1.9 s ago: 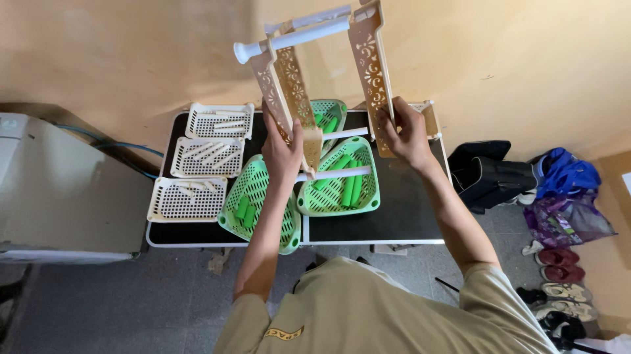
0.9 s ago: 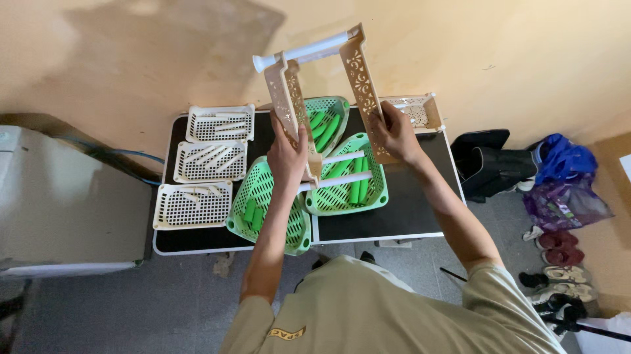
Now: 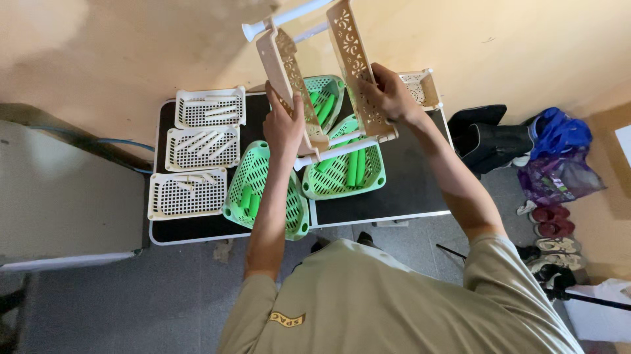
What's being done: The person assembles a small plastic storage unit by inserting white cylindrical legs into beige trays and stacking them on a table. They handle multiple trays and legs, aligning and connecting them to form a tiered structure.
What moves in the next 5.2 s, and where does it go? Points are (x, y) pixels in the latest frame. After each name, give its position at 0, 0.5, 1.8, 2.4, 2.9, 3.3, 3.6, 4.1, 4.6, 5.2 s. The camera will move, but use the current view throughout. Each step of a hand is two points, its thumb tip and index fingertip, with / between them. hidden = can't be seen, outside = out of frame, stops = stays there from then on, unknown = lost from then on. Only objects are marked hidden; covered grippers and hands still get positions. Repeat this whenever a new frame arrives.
beige tray with white legs and feet: (294, 94) (293, 96) (294, 105) (303, 110) (341, 140) (341, 162) (347, 167) (350, 165) (347, 138) (344, 91)
beige floral perforated tray: (358, 69) (357, 71) (338, 59) (347, 57) (381, 60) (356, 79) (351, 89) (357, 86) (357, 78) (357, 30)
left hand: (298, 95)/(268, 79) (297, 97)/(266, 82) (284, 102)/(269, 96) (302, 114)/(277, 106) (252, 52)/(255, 36) (263, 44)/(276, 34) (265, 62)/(274, 55) (257, 67)/(264, 65) (241, 67)/(257, 111) (259, 55)/(280, 73)
right hand: (362, 84)/(359, 82) (359, 87)/(358, 83) (345, 142)/(377, 96) (389, 111)/(398, 103) (447, 78)/(452, 70) (432, 78)/(433, 66) (425, 71)/(430, 63) (437, 67)/(448, 67) (426, 117)/(435, 112) (456, 47)/(439, 57)

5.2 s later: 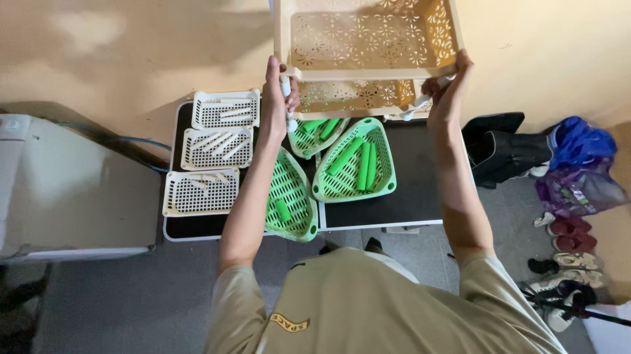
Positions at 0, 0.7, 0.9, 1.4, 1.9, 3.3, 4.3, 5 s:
beige tray with white legs and feet: (353, 97) (345, 109) (348, 111) (354, 114) (365, 141) (350, 137) (356, 155) (355, 154)
beige floral perforated tray: (367, 37) (357, 44) (363, 49) (422, 63) (420, 92) (349, 80) (372, 100) (372, 99)
left hand: (269, 62)/(290, 79) (268, 96)/(274, 86) (276, 110)/(276, 91) (304, 120)/(313, 121) (320, 115)/(339, 122) (284, 102)/(280, 102) (320, 111)/(315, 109) (318, 109)/(316, 110)
right hand: (467, 55)/(450, 65) (470, 75)/(451, 51) (481, 80)/(468, 52) (481, 47)/(462, 41) (448, 65)/(415, 63) (423, 101)/(416, 117) (333, 104)/(327, 90) (346, 97)/(337, 86)

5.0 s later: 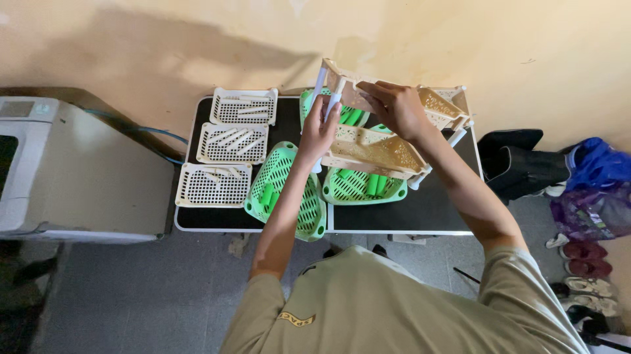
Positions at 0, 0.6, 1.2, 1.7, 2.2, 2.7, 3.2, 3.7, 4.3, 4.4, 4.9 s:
beige tray with white legs and feet: (373, 153) (366, 143) (362, 132) (362, 138) (364, 138) (378, 137) (374, 138) (373, 158) (369, 134) (367, 137) (361, 155)
beige floral perforated tray: (394, 100) (392, 91) (355, 79) (353, 86) (355, 84) (354, 79) (348, 82) (354, 111) (367, 85) (367, 89) (360, 110)
left hand: (340, 107)/(338, 109) (320, 80)/(327, 107) (270, 96)/(291, 113) (267, 104)/(287, 128) (269, 105)/(286, 132) (379, 100)/(373, 81) (385, 90)/(378, 87) (370, 117)/(362, 97) (300, 106)/(312, 123) (305, 107)/(312, 123) (297, 131)/(301, 138)
right hand: (368, 97)/(361, 85) (349, 98)/(337, 81) (437, 98)/(426, 95) (433, 100)/(424, 104) (434, 100)/(425, 108) (418, 95)/(413, 101) (404, 94)/(403, 98) (422, 87)/(413, 101) (444, 91)/(430, 110) (442, 95)/(428, 110) (430, 121)/(422, 118)

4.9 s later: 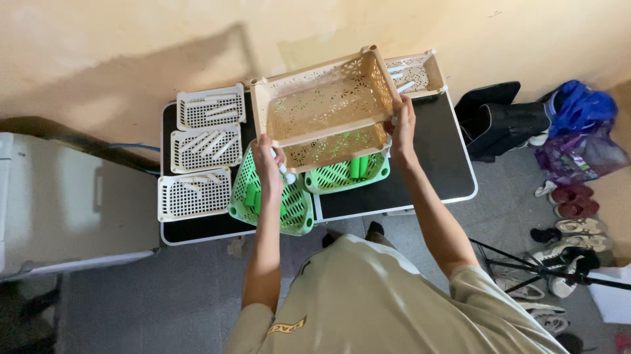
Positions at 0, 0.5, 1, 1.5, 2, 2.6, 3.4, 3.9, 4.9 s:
beige tray with white legs and feet: (333, 148) (337, 161) (334, 165) (328, 152) (336, 139) (358, 142) (346, 131) (345, 138) (318, 120)
beige floral perforated tray: (324, 100) (325, 117) (309, 135) (293, 127) (315, 103) (382, 90) (377, 89) (370, 98) (321, 108)
white cylindrical leg: (404, 87) (404, 87) (404, 87) (396, 91) (406, 38) (364, 105) (361, 121) (343, 119) (312, 155)
left hand: (262, 134)/(269, 139) (268, 162)/(280, 157) (280, 181)/(277, 174) (278, 186)/(272, 180) (287, 155)/(281, 145) (329, 123)/(335, 113) (339, 123)/(335, 111) (326, 118)/(332, 117) (294, 147)/(291, 140)
right hand: (398, 101)/(390, 98) (403, 117)/(392, 96) (406, 86)/(401, 80) (400, 86)/(392, 81) (403, 43)/(409, 39) (363, 115)/(372, 93) (358, 133)/(355, 123) (342, 102)/(348, 107) (411, 113)/(395, 112)

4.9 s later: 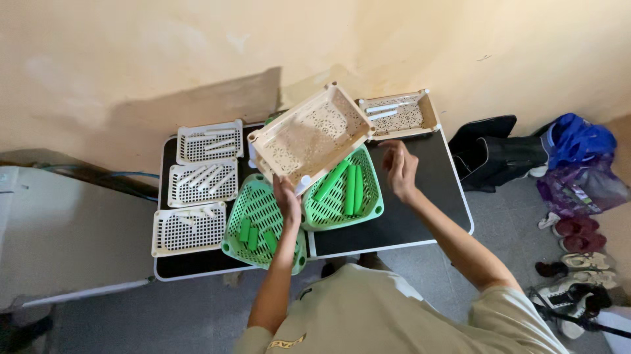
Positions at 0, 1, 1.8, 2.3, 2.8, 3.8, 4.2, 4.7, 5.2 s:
beige tray with white legs and feet: (308, 149) hidden (268, 150) (275, 162) (266, 157) (265, 138) (259, 148) (277, 153) (280, 143)
beige floral perforated tray: (311, 138) (303, 153) (322, 135) (325, 161) (318, 161) (314, 157) (310, 172) (322, 188) (324, 156)
white cylindrical leg: (303, 184) (309, 212) (343, 198) (347, 225) (348, 225) (323, 226) (300, 245) (307, 251) (319, 237)
white cylindrical leg: (383, 115) (380, 122) (343, 118) (345, 141) (351, 152) (345, 157) (329, 185) (336, 191) (333, 190)
left hand: (283, 177)/(281, 169) (290, 199)/(282, 190) (311, 185)/(286, 165) (320, 203)/(292, 179) (319, 205)/(289, 178) (303, 196)/(280, 164) (277, 138)/(291, 146) (294, 150)/(314, 156) (305, 189)/(285, 161)
right hand: (397, 146)/(382, 144) (378, 122)/(381, 111) (351, 121)/(369, 104) (347, 152)/(363, 138) (349, 164)/(361, 155) (344, 169)/(343, 166) (329, 199)/(332, 197) (338, 195)/(339, 210) (362, 167)/(349, 185)

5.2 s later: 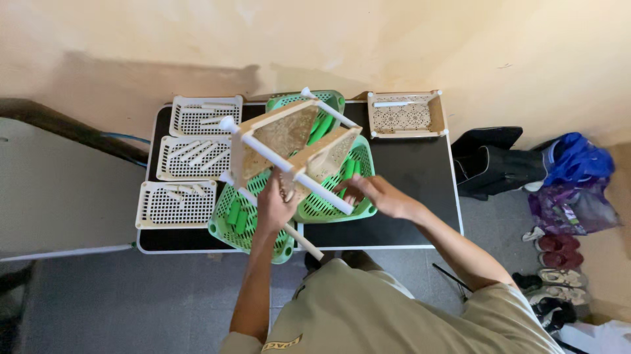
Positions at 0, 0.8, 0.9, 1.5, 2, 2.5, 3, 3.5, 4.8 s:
beige tray with white legs and feet: (276, 140) hidden hidden hidden hidden hidden hidden (337, 123) (315, 140)
beige floral perforated tray: (320, 159) (294, 161) (293, 159) (282, 168) (291, 158) (303, 158) (318, 155) (334, 165) (347, 179)
beige floral perforated tray: (406, 115) (406, 115) (406, 115) (406, 115) (422, 123) (433, 160) (435, 185) stops
white cylindrical leg: (303, 242) (292, 253) (290, 255) (285, 259) (284, 252) (286, 254) (260, 234) (284, 234) (358, 238)
white cylindrical leg: (325, 194) (211, 201) (206, 203) (201, 211) (204, 195) (210, 189) (220, 149) (247, 166) (303, 248)
white cylindrical leg: (392, 103) (392, 103) (392, 103) (408, 97) (418, 145) (416, 178) (415, 167) (407, 154) (412, 177)
left hand: (296, 190)/(278, 159) (255, 197)/(243, 188) (254, 199)/(241, 188) (248, 206)/(237, 195) (255, 193)/(242, 179) (261, 194)/(250, 178) (260, 173)/(265, 151) (278, 175)/(277, 159) (328, 152)/(329, 121)
right hand: (357, 178)/(342, 193) (387, 112)/(382, 91) (387, 112)/(384, 88) (397, 97)/(402, 90) (412, 148)/(412, 139) (412, 183)/(413, 173) (409, 161)/(406, 163) (387, 158)/(390, 143) (418, 180)/(423, 172)

